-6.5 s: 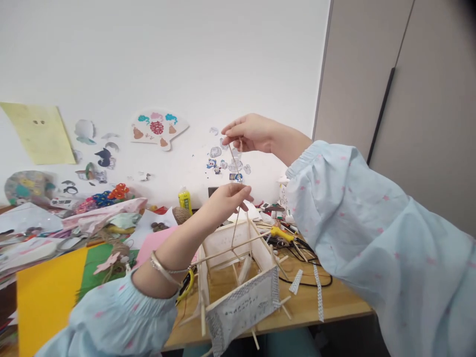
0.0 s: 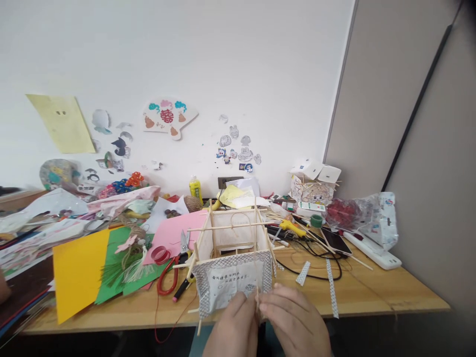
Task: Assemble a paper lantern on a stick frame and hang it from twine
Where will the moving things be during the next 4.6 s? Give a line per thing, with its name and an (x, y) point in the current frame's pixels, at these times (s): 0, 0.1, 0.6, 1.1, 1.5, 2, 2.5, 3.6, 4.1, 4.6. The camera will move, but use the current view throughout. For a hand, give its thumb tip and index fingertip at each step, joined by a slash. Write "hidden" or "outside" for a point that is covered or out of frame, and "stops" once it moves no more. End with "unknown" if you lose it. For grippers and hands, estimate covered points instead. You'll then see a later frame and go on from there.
wooden handle stick: hidden hidden (177, 346) (183, 342) (190, 342) (256, 304) (256, 321) (264, 321) (265, 319) (259, 318)
length of brown twine: (255, 273) (255, 274) (262, 305) (262, 301) (258, 306) (252, 302) (268, 283) (266, 276) (266, 280) (262, 305)
left hand: (250, 312)/(267, 308) (250, 315)/(267, 318) (255, 316)/(260, 320) (253, 313)/(261, 304) (255, 311)/(258, 323) unknown
right hand: (274, 319)/(261, 311) (278, 323)/(264, 315) (272, 301)/(269, 312) (269, 306)/(262, 308) (269, 309)/(264, 313) (260, 309)/(254, 313) (272, 316)/(257, 316) (276, 313)/(281, 336) (278, 314)/(280, 330) (270, 294)/(267, 306)

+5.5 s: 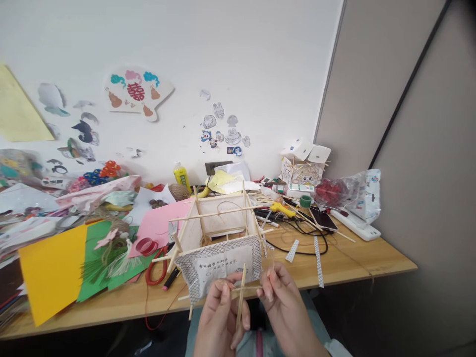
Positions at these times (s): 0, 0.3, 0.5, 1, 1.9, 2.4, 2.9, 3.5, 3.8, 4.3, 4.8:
wooden handle stick: (240, 302) (238, 301) (243, 305) (262, 291) (254, 280) (253, 277) (255, 281) (249, 281) (246, 281) (254, 282) (242, 309)
length of brown twine: (251, 288) (248, 286) (251, 286) (225, 261) (225, 266) (226, 266) (226, 265) (222, 262) (222, 262) (224, 264) (213, 263)
left hand: (231, 280)/(234, 290) (226, 285)/(230, 292) (230, 282)/(238, 296) (256, 289)/(258, 295) (253, 288)/(255, 286) (254, 292)/(252, 292) (260, 298)/(254, 301) (255, 299)/(251, 300) (257, 300)/(252, 306) (254, 304)/(258, 293) (238, 288)/(246, 285)
right hand: (272, 272)/(271, 286) (268, 267)/(268, 280) (272, 265)/(271, 274) (246, 292)/(243, 294) (261, 295)/(253, 298) (257, 293)/(254, 286) (262, 290)/(260, 295) (259, 289)/(256, 299) (253, 289)/(249, 294) (261, 281)/(258, 298) (269, 283)/(267, 295)

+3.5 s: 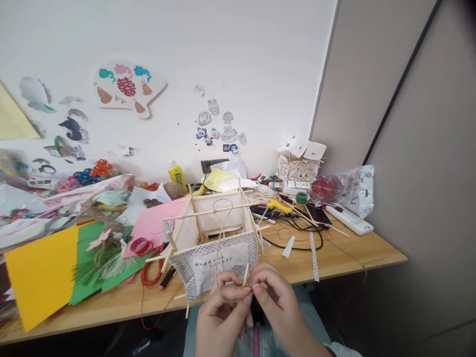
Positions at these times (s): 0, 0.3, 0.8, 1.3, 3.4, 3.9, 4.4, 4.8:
paper lantern on a stick frame: (214, 242) (214, 242) (214, 242) (214, 242) (214, 242) (237, 235) (237, 209) (223, 214)
wooden handle stick: (245, 278) (242, 278) (251, 279) (239, 306) (279, 216) outside outside (224, 18)
length of brown twine: (218, 260) (218, 260) (221, 262) (210, 261) (241, 183) (220, 72) (216, 86) (188, 101)
left hand: (251, 295)/(248, 296) (253, 296)/(248, 303) (250, 300)/(254, 290) (234, 285)/(243, 282) (217, 288)/(238, 255) unknown
right hand: (255, 286)/(252, 296) (250, 286)/(245, 291) (257, 278)/(255, 294) (265, 279)/(263, 292) (283, 236)/(265, 239) outside outside (240, 46)/(231, 46)

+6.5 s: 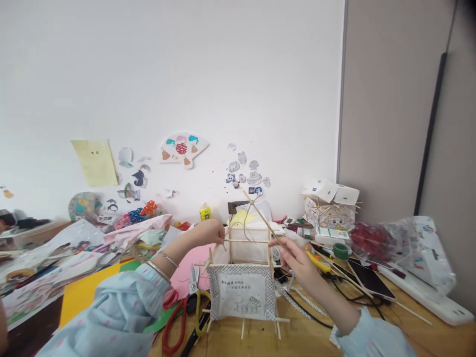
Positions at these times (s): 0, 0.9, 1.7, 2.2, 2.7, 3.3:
paper lantern on a stick frame: (242, 277) (243, 278) (234, 248) (249, 230) (280, 215) (269, 220)
wooden handle stick: (263, 219) (282, 204) (259, 99) (268, 73) (276, 15) (275, 14)
length of brown twine: (245, 218) (257, 211) (242, 149) (255, 127) (266, 94) (261, 104)
left hand: (227, 241)/(223, 239) (247, 240)/(246, 236) (210, 282)/(207, 261) (240, 288)/(234, 265) (292, 266)/(286, 255) (219, 255)/(222, 243)
right hand: (279, 246)/(269, 244) (289, 217)/(281, 217) (278, 103)/(270, 107) (280, 75)/(274, 79) (299, 24)/(278, 26) (279, 7)/(278, 22)

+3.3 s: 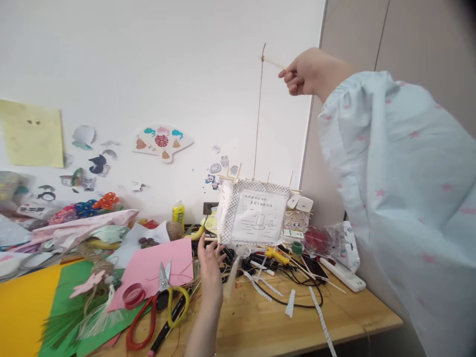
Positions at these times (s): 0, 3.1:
paper lantern on a stick frame: (254, 213) (273, 218)
wooden handle stick: (280, 66) (302, 102)
length of brown twine: (258, 121) (280, 146)
left hand: (206, 244)/(205, 235) (233, 302)/(237, 302)
right hand: (283, 64)/(281, 72) (306, 110)/(309, 107)

